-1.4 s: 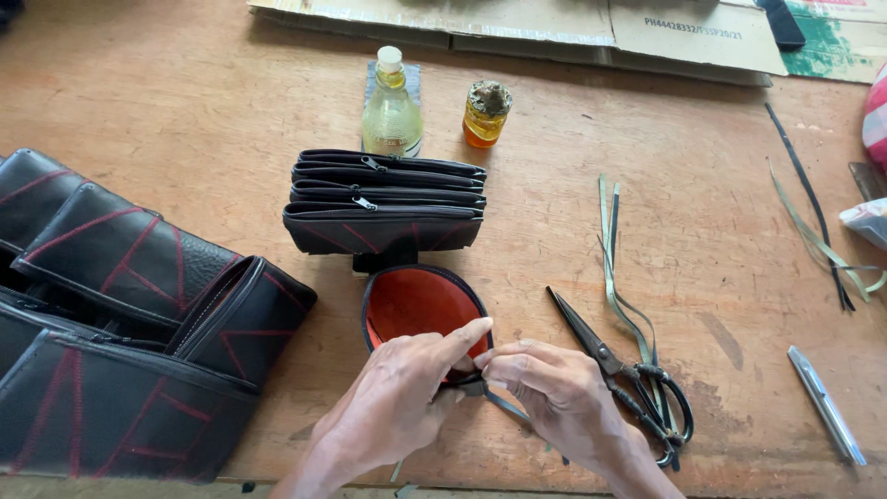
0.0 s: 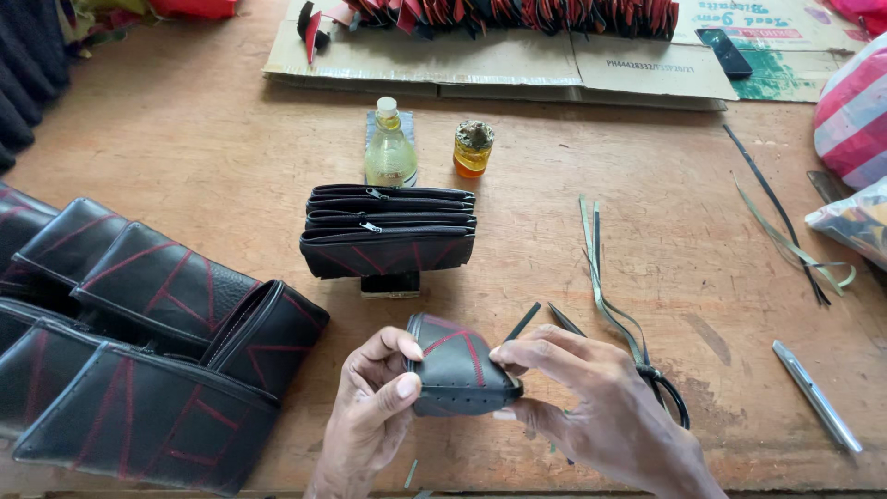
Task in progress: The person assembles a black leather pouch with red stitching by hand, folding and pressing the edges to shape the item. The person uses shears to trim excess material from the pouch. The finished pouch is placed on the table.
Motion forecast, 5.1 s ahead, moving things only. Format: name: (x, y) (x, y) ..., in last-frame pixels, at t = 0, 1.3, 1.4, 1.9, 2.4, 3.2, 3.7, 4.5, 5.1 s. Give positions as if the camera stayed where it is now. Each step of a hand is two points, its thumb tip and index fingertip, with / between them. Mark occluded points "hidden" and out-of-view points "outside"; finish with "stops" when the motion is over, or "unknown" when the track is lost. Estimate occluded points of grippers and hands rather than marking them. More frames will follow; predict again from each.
black leather pouch with red stitching: (457, 367) (494, 339) (503, 339) (541, 370) (533, 376) (532, 380) (522, 377) stops
thin black leather lacing strip: (521, 324) (545, 345) (555, 361) (606, 438) (573, 460) (569, 475) (549, 471) (548, 450) (539, 450)
left hand: (410, 376)/(413, 353) (480, 439)/(480, 378) (486, 432)/(492, 381) (550, 458)/(525, 410) (559, 476)/(537, 411) (536, 484)/(529, 429) (485, 473)/(508, 442) (483, 466)/(500, 385) (486, 465)/(501, 384)
right hand: (505, 413)/(498, 352) (484, 422)/(474, 402) (499, 422)/(488, 400) (565, 449)/(579, 420) (557, 458)/(562, 446) (548, 461)/(550, 455) (526, 470)/(532, 463) (531, 430)/(539, 410) (529, 433)/(533, 414)

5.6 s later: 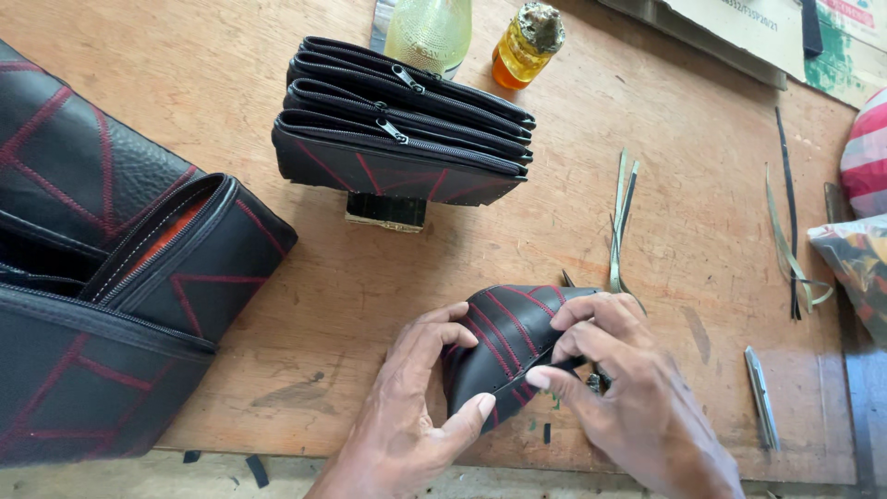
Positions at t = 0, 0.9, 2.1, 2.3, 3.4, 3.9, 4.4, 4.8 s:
black leather pouch with red stitching: (510, 344) (509, 344) (490, 390) (488, 389) (473, 407) (470, 404) stops
thin black leather lacing strip: hidden hidden hidden hidden (541, 413) (547, 345) stops
left hand: (487, 406)/(468, 344) (485, 399)/(473, 331) (492, 402)/(485, 344) (488, 399)/(480, 348) (517, 372)/(512, 320) (505, 373)/(514, 329) stops
right hand: (530, 380)/(560, 362) (542, 363)/(557, 350) (535, 390)/(553, 380) (547, 379)/(564, 365) (530, 376)/(536, 359) (559, 344)/(566, 337) (557, 343)/(565, 342) (558, 333)/(564, 332)

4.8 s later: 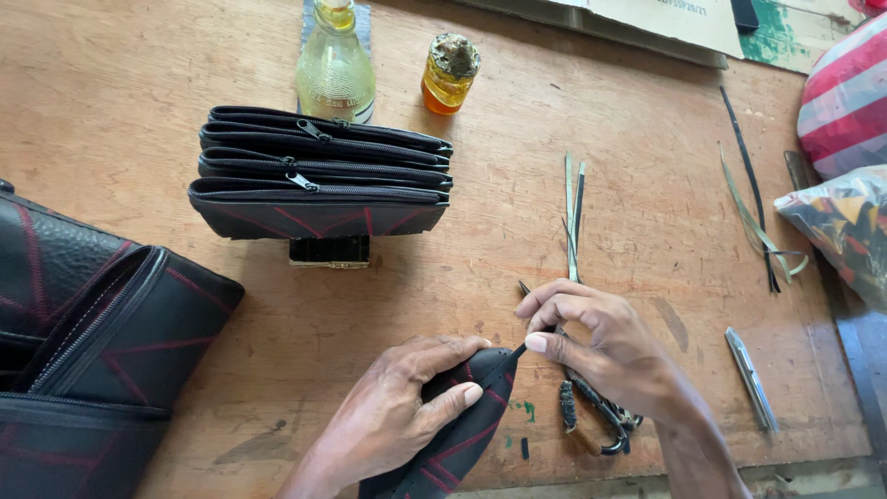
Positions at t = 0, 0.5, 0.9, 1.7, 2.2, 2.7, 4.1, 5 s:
black leather pouch with red stitching: (450, 423) (445, 425) (447, 418) (454, 405) (446, 401) (407, 432) (402, 452) (394, 451)
thin black leather lacing strip: (520, 351) (509, 347) (514, 347) (473, 464) (473, 436) (414, 489) (476, 442) (431, 463)
left hand: (478, 392)/(482, 347) (478, 390)/(481, 355) (429, 468)/(425, 349) (470, 447)/(488, 385) (473, 449)/(484, 381) outside/(443, 432) outside/(392, 416) (412, 482)/(360, 412)
right hand: (531, 343)/(537, 341) (509, 341)/(505, 343) (522, 325)/(513, 334) (509, 472)/(536, 466) (496, 449)/(486, 408) (453, 472)/(455, 473) (446, 477)/(471, 455) (449, 438)/(478, 427)

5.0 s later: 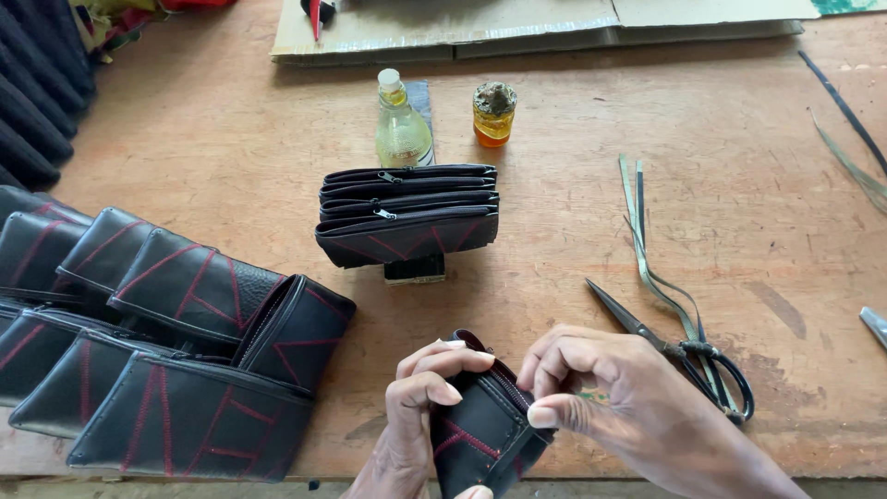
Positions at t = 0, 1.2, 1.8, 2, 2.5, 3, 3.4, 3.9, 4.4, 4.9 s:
black leather pouch with red stitching: (482, 430) (469, 435) (440, 388) (485, 365) (476, 358) (522, 320) (530, 314) (532, 311) stops
black-handled metal shears: (672, 353) (672, 353) (672, 353) (672, 353) (658, 358) (693, 365) (590, 427) (587, 415) (592, 411) (598, 412)
thin black leather lacing strip: (516, 441) (482, 443) (381, 382) (402, 376) (449, 362) (511, 375) (518, 364) (519, 362) hidden hidden
left hand: (501, 459)/(450, 396) (425, 404)/(414, 402) (419, 400)/(381, 326) (493, 402)/(464, 322) (471, 377)/(450, 361) (504, 367)/(506, 335) (521, 355)/(517, 322) (524, 351)/(519, 318) (526, 359)/(523, 315) (529, 359)/(526, 312)
right hand: (529, 417)/(558, 411) (484, 402)/(486, 408) (524, 398)/(496, 340) (535, 365)/(510, 331) (642, 400)/(672, 358) (691, 407)/(692, 382) (619, 450)/(624, 450) (602, 442)/(620, 449) (610, 441)/(639, 444) (632, 444)/(646, 446)

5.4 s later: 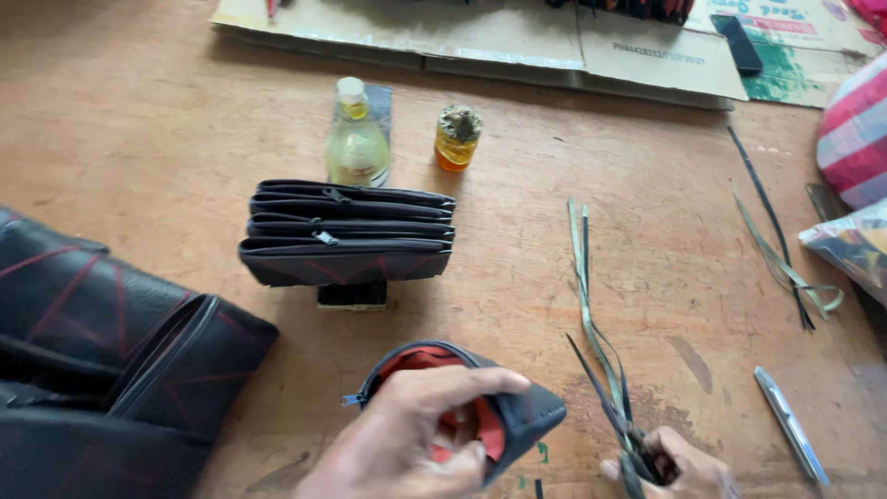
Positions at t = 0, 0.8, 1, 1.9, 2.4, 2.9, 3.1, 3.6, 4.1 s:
black leather pouch with red stitching: (464, 405) (535, 345) (619, 351) (647, 416) (649, 390) (594, 448) (662, 391) (619, 353) (604, 358)
left hand: (470, 458)/(512, 402) (432, 346)/(427, 323) (424, 359)/(429, 339) (442, 450)/(448, 415) (441, 441)/(444, 406) (442, 450)/(445, 421) (439, 450)/(445, 415) (447, 434)/(451, 417) (443, 447)/(452, 428)
right hand: (625, 463)/(647, 454) (565, 401)/(573, 386) (565, 413)/(586, 397) (586, 442)/(594, 400) (591, 422)/(606, 379) (580, 453)/(585, 401) (618, 417)/(616, 363) (627, 382)/(611, 353) (624, 397)/(604, 381)

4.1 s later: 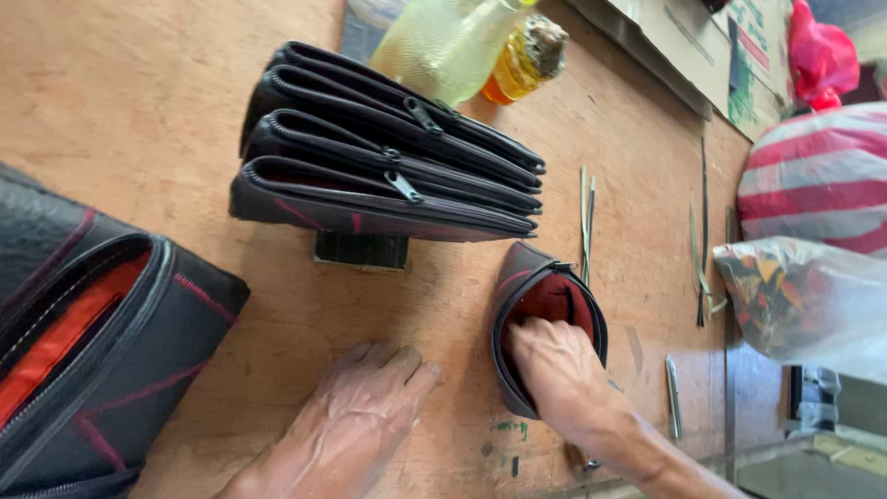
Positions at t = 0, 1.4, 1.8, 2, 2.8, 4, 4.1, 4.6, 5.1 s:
black leather pouch with red stitching: (543, 326) (562, 329) (560, 329) (559, 325) (617, 304) (578, 336) (632, 303) (599, 315) (507, 296)
left hand: (401, 414)/(414, 396) (426, 410)/(430, 390) (421, 406)/(428, 390) (411, 410)/(422, 390) (399, 402)/(415, 386) (408, 420)/(419, 392) (407, 416)/(420, 392) (397, 418)/(412, 384) (429, 404)/(429, 315)
right hand: (555, 363)/(538, 345) (572, 331)/(566, 296) (565, 362)/(551, 320) (556, 356)/(537, 316) (571, 311)/(587, 281) (580, 320)/(587, 293) (586, 312)/(594, 285) (562, 304)/(572, 271) (473, 342)/(476, 300)

